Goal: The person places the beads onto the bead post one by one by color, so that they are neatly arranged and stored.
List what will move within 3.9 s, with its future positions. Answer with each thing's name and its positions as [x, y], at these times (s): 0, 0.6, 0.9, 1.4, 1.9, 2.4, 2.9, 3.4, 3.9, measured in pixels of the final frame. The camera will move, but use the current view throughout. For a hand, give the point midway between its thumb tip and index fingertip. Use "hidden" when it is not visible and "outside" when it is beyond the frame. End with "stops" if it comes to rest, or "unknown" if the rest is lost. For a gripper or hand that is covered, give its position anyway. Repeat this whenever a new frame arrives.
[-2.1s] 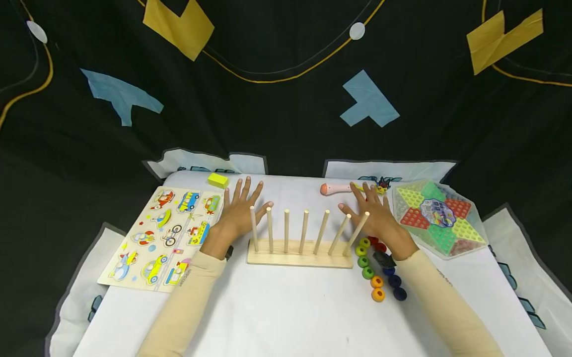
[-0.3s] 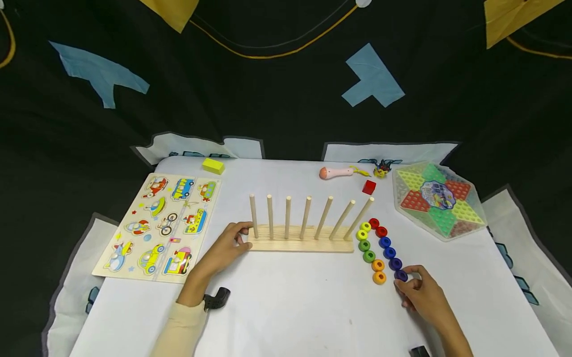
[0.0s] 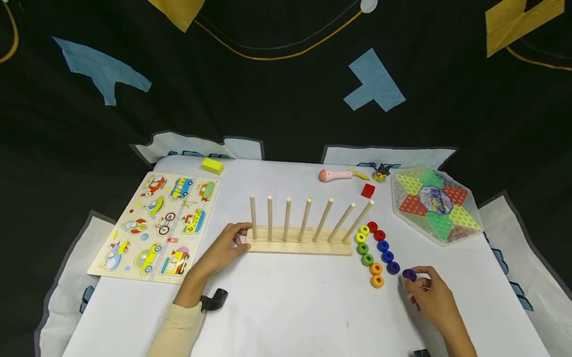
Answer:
purple bead: [409, 275] [391, 206] [325, 181] [258, 193] [256, 193] [255, 238] stops
right hand: [397, 271] [380, 208] [316, 187] [249, 196] [246, 196] [250, 189] [376, 184] [387, 255] [383, 264]

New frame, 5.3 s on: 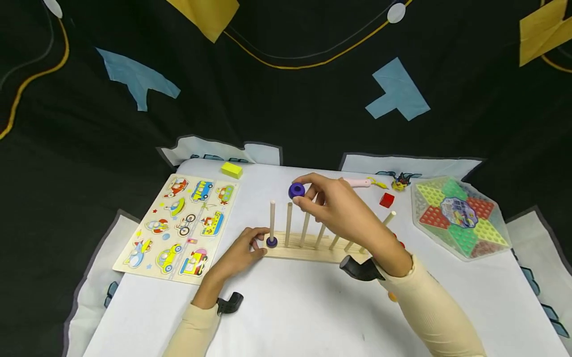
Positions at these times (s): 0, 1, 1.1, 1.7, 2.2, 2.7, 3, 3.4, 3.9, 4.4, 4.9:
purple bead: [297, 190] [274, 199] [274, 199] [271, 238] stops
blue bead: [407, 268] [407, 268] [407, 268] [407, 268] [407, 268] [407, 268] [407, 268] [407, 268] [417, 257] [409, 212] [345, 190]
right hand: [288, 195] [264, 203] [264, 203] [268, 195] [354, 180] [401, 238] [398, 261] [396, 264] [405, 252] [396, 211] [334, 192]

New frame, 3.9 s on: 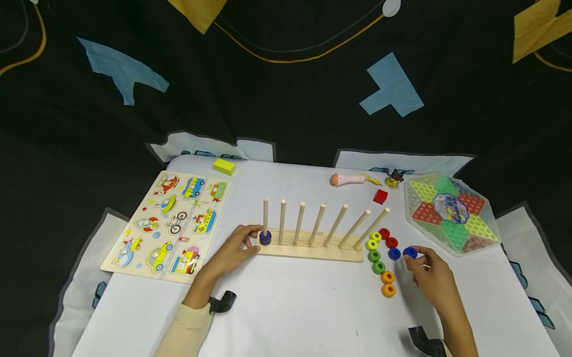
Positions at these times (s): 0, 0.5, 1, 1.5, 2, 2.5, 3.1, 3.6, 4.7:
blue bead: [410, 254] [402, 209] [340, 187] [289, 199] [286, 197] [285, 198] [280, 243] stops
right hand: [398, 248] [390, 208] [328, 190] [280, 201] [275, 199] [275, 200] [275, 198] [331, 185] [384, 251]

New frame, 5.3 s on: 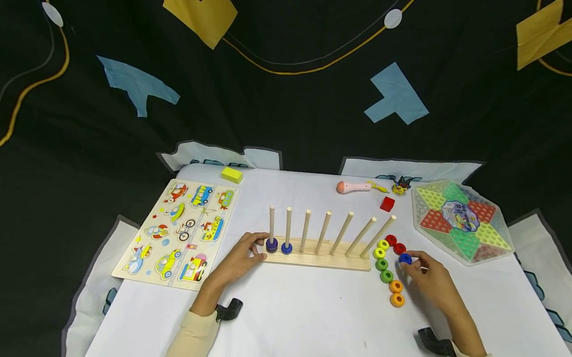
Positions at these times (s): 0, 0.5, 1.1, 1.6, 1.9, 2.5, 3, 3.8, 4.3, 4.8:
blue bead: [406, 260] [406, 216] [319, 199] [294, 204] [291, 206] [287, 245] stops
red bead: [399, 249] [399, 249] [399, 249] [399, 249] [399, 249] [399, 249] [399, 249] [399, 249] [398, 249] [414, 230]
right hand: [394, 256] [394, 217] [309, 202] [284, 205] [281, 207] [280, 204] [295, 205] [391, 243] [388, 247] [405, 229]

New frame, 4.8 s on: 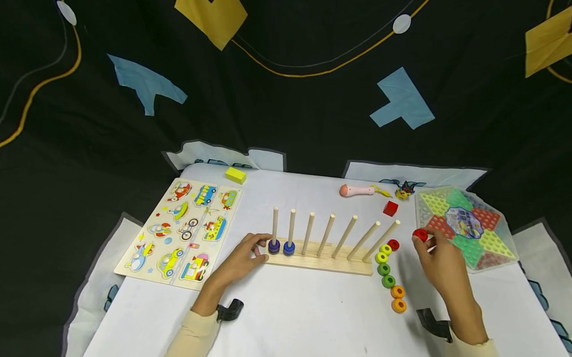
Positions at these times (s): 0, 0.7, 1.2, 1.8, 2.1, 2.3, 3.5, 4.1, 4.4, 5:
red bead: [420, 235] [393, 202] [326, 208] [315, 212] [306, 253] stops
red bead: [393, 245] [393, 245] [393, 245] [393, 245] [393, 245] [393, 245] [393, 245] [395, 245] [398, 243] [410, 214]
right hand: [409, 234] [379, 202] [314, 211] [303, 214] [303, 207] [303, 207] [394, 231] [380, 244] [385, 240] [397, 214]

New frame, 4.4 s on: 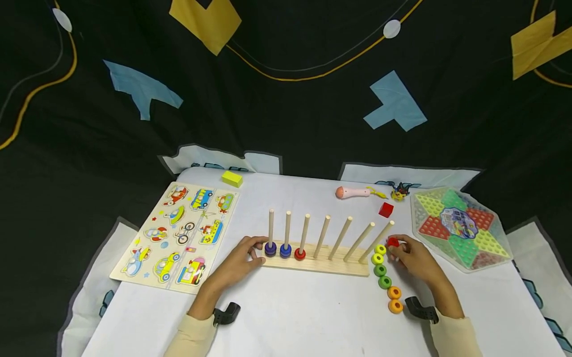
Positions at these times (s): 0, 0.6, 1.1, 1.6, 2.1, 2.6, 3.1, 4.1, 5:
red bead: [392, 243] [403, 214] [385, 191] [323, 206] [310, 212] [301, 250] stops
right hand: [381, 241] [391, 214] [370, 194] [313, 211] [299, 217] [299, 204] [332, 200] [393, 289] [389, 302]

